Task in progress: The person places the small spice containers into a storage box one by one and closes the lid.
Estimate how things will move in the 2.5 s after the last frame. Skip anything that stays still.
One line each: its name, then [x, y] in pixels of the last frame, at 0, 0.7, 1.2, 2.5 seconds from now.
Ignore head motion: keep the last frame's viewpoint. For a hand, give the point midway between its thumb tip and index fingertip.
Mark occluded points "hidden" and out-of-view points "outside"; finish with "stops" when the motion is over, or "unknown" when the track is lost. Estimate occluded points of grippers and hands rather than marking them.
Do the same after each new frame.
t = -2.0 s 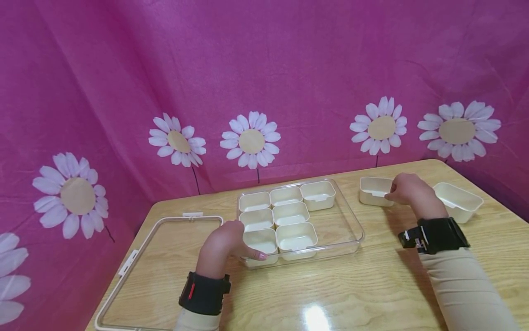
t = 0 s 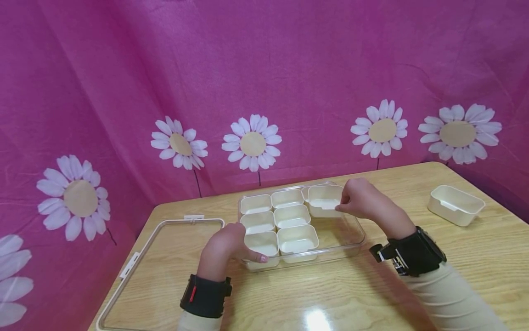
small cream spice container: [326, 200] [327, 211] hidden [326, 215]

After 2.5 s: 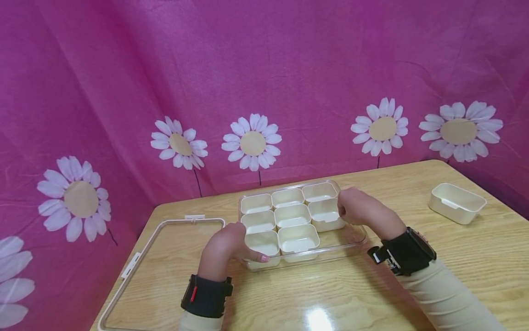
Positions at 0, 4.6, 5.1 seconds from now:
small cream spice container: [457, 202] hidden [376, 204]

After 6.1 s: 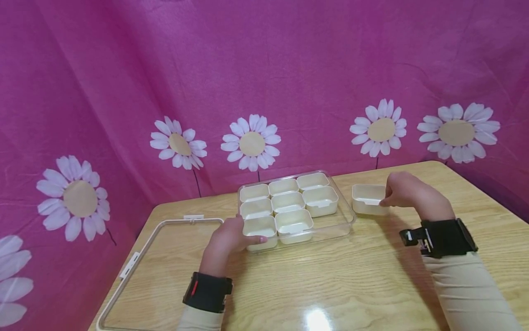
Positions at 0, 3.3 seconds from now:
small cream spice container: [370, 200] [326, 223]
right hand: [382, 203] [324, 221]

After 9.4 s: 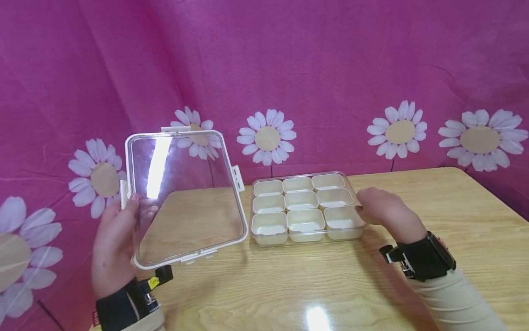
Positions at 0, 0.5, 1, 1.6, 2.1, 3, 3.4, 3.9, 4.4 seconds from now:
clear lid with white rim and latches: [185, 198] [214, 151] [268, 156] [300, 169] [310, 186] [305, 196] stops
left hand: [151, 192] [186, 172] [246, 181] [240, 180] [258, 203] [256, 215] stops

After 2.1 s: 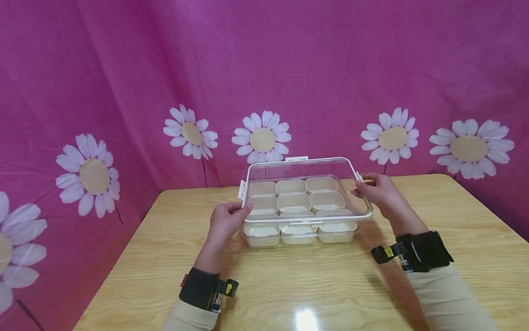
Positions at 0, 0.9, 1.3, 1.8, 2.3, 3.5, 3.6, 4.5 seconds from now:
clear lid with white rim and latches: [304, 188] [298, 199] stops
left hand: [252, 204] [249, 216] stops
right hand: [356, 179] [348, 190] [348, 192] [348, 192] [350, 194] [354, 198] [354, 197] [350, 194]

